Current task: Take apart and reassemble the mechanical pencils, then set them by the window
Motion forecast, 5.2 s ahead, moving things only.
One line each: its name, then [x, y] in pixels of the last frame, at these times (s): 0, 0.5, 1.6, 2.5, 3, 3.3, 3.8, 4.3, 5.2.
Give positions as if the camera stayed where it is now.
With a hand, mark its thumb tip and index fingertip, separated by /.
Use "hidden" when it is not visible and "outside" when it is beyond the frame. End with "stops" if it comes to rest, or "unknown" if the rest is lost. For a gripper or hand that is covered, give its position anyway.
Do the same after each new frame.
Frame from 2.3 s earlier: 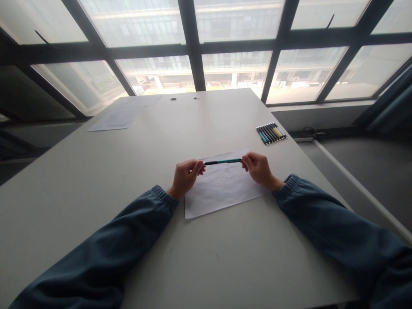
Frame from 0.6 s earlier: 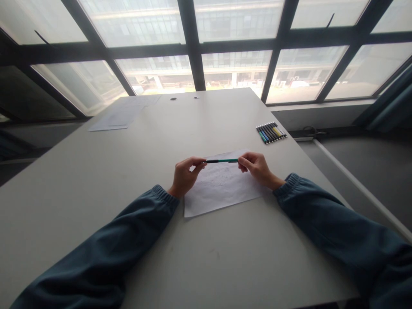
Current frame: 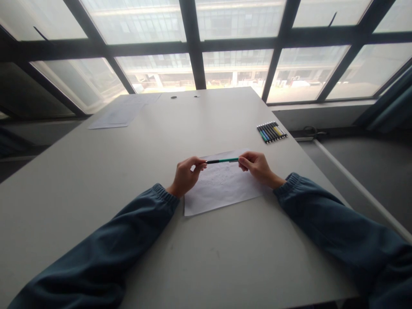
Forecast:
green and black mechanical pencil: [223, 160] [223, 160] [223, 159] [222, 162] [222, 162] [223, 160] [222, 163] [224, 163] [245, 147]
left hand: [206, 163]/[205, 165] [206, 164]/[206, 165] [208, 164]/[206, 157] [203, 163]/[206, 157] [200, 161]/[201, 149] [208, 165]/[202, 152] [204, 164]/[208, 158] [208, 165]/[212, 161] [205, 162]/[206, 163]
right hand: [238, 159]/[239, 163] [238, 159]/[238, 161] [239, 158]/[239, 160] [237, 161]/[237, 162] [237, 160]/[238, 161] [238, 159]/[239, 160] [237, 161]/[238, 162] [238, 160]/[239, 161] [259, 146]/[258, 146]

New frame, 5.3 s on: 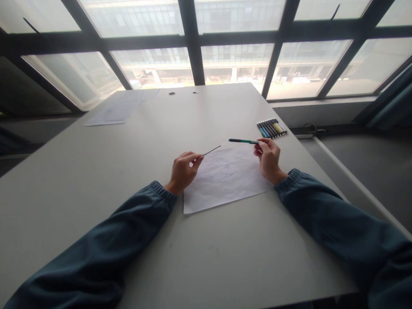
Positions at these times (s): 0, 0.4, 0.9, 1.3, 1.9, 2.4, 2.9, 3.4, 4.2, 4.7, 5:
green and black mechanical pencil: [245, 141] [246, 139] [231, 148] [227, 156] [224, 157] stops
thin inner lead tube: [211, 151] [211, 152] [221, 169] [221, 170] [220, 168] [226, 164] [225, 168] [226, 167] [227, 161] [225, 162] [222, 164]
left hand: [203, 158]/[204, 159] [203, 158]/[203, 160] [212, 170]/[213, 172] [212, 172]/[215, 172] [213, 170]/[216, 170] [212, 170]/[214, 170] [212, 172]/[216, 169] [213, 173]/[214, 174] [207, 162]/[207, 162] [209, 164]/[209, 165] [209, 166]/[209, 166]
right hand: [259, 143]/[258, 141] [259, 142]/[259, 140] [242, 151]/[240, 148] [239, 159]/[235, 156] [228, 170]/[228, 170] [237, 162]/[237, 166] [235, 166]/[235, 168] [235, 164]/[235, 167] [236, 159]/[237, 162] [235, 162]/[236, 164] [233, 163]/[234, 167]

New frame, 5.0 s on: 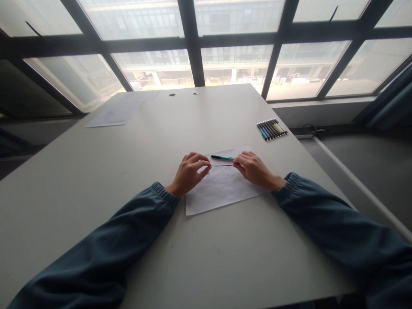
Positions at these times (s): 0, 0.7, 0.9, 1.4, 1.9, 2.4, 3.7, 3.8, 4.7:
right hand: [234, 164]/[235, 168] [235, 164]/[235, 167] [232, 168]/[231, 170] [231, 171]/[231, 175] [236, 161]/[235, 165] [234, 162]/[234, 166] [233, 168]/[232, 172] [232, 168]/[232, 172] [229, 173]/[229, 175]

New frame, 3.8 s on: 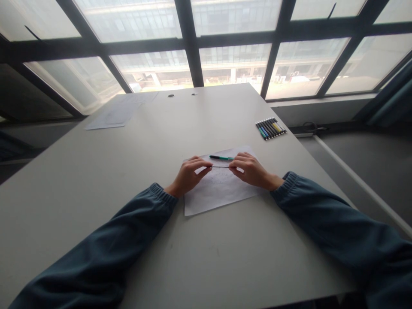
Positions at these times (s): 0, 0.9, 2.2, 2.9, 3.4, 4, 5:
green and black mechanical pencil: [223, 158] [223, 158] [232, 148] [233, 150] [221, 159] stops
thin inner lead tube: [221, 167] [220, 170] [198, 146] [207, 154] hidden hidden hidden
left hand: [212, 169]/[214, 166] [213, 171]/[214, 171] [191, 152]/[191, 152] [198, 157]/[198, 157] [206, 163]/[207, 163] stops
right hand: [231, 168]/[231, 172] [228, 173]/[227, 175] [244, 151]/[241, 153] [247, 150]/[242, 150] [237, 158]/[234, 159] [236, 160]/[232, 160] [236, 163]/[232, 161]

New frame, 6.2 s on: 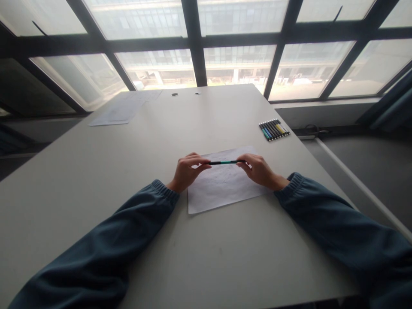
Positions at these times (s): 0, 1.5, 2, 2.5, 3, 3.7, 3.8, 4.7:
green and black mechanical pencil: [226, 162] [225, 160] [225, 161] [226, 160] [226, 160] [226, 160] [227, 161] [239, 157]
small metal pencil tip: hidden hidden hidden [207, 163] hidden hidden hidden [225, 170]
left hand: [212, 166]/[211, 163] [210, 162]/[208, 159] [212, 165]/[210, 159] [206, 159]/[204, 172] [212, 163]/[208, 163] [210, 162]/[207, 172] [211, 163]/[209, 170] [212, 170]/[220, 168]
right hand: [238, 164]/[237, 164] [239, 161]/[236, 159] [240, 160]/[241, 166] [243, 157]/[243, 166] [243, 157]/[244, 165] [243, 157]/[243, 166] [243, 157]/[244, 166] [248, 145]/[246, 149]

